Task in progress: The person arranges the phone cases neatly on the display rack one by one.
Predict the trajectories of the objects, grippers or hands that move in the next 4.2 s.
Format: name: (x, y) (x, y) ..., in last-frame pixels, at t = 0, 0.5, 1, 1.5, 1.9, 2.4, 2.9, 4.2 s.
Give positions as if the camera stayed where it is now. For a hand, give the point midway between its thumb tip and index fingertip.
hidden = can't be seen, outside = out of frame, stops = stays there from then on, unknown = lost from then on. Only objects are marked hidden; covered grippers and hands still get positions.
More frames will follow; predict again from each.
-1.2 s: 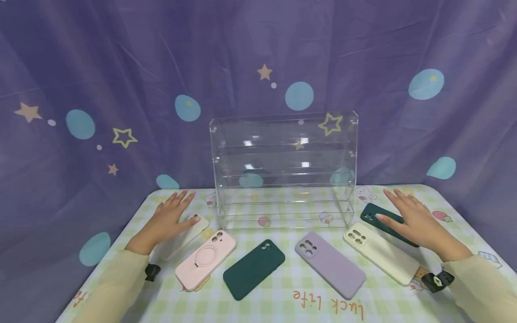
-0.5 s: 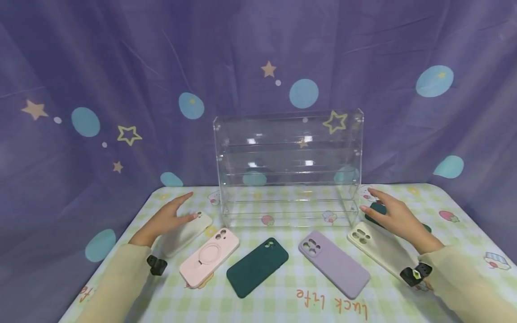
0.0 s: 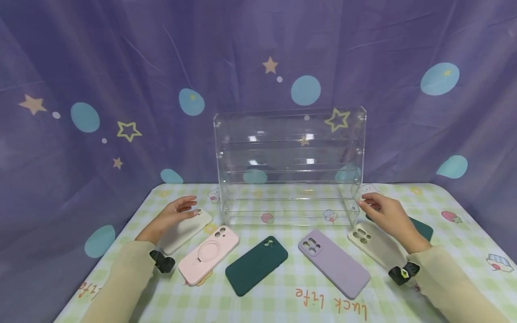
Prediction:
white phone case: (186, 232) (186, 232) (186, 232) (186, 232) (186, 232) (184, 232) (177, 231) (277, 132)
left hand: (190, 205) (191, 209) (194, 214) (193, 216) (194, 219) (188, 211) (177, 203) (261, 103)

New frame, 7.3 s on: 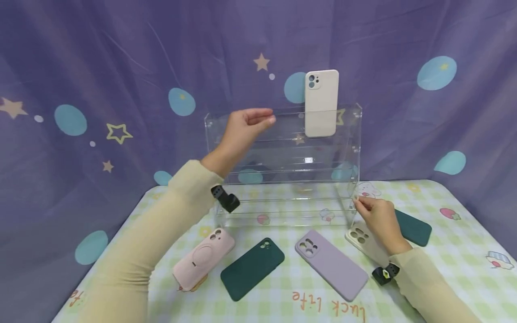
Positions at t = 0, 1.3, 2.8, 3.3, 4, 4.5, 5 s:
pink phone case with ring stand: (204, 258) (204, 258) (204, 258) (206, 258) (201, 260) (195, 254) (199, 211)
left hand: (269, 116) (209, 235) (213, 240) (214, 237) (207, 230) (199, 223) (196, 180)

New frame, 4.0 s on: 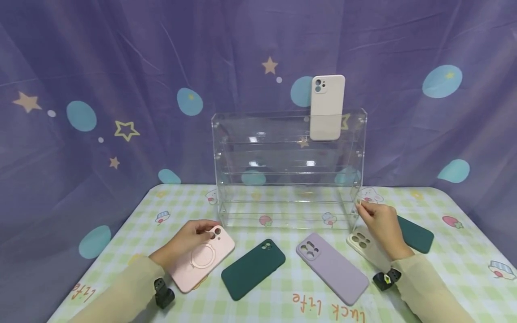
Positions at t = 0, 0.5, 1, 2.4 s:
pink phone case with ring stand: (203, 258) (198, 252) (204, 209) (238, 82)
left hand: (210, 229) (202, 221) (201, 178) (207, 69)

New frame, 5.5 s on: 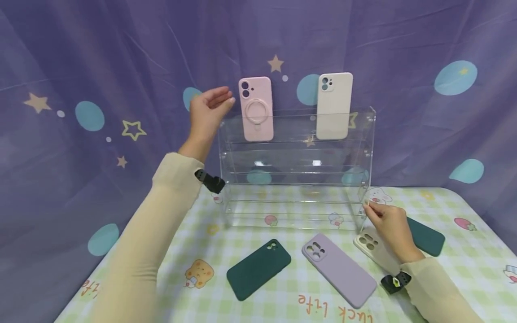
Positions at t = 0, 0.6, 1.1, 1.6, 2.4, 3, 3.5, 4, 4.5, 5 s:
dark green phone case: (259, 269) (259, 269) (259, 269) (259, 269) (261, 269) (254, 273) (258, 256) (281, 223) (302, 180) (319, 152)
left hand: (226, 96) (250, 192) (262, 239) (267, 246) (271, 252) (265, 245) (265, 225) (277, 192) (292, 149) (305, 122)

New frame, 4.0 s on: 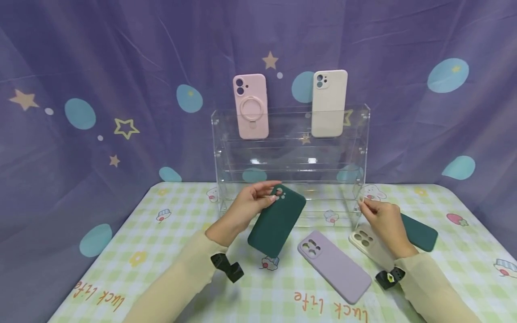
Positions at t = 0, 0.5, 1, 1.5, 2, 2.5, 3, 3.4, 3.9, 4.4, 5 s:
dark green phone case: (276, 221) (297, 178) (314, 150) (324, 109) (331, 113) (332, 126) (333, 137) (331, 138) stops
left hand: (273, 190) (287, 146) (300, 119) (306, 83) (313, 91) (317, 104) (320, 116) (319, 118) (314, 120) (310, 123) (296, 129)

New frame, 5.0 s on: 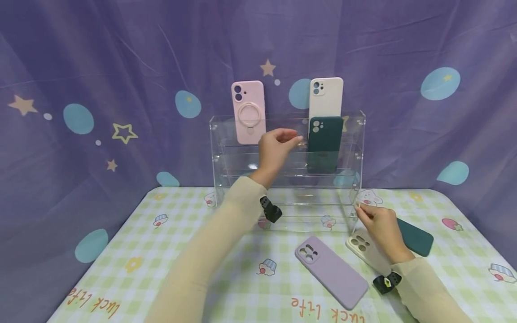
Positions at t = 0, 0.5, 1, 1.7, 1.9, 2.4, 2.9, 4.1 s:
left hand: (294, 135) (252, 160) (212, 189) (212, 202) stops
right hand: (351, 207) (351, 207) (358, 208) (318, 236) (312, 240) (306, 249) (307, 251) (311, 238)

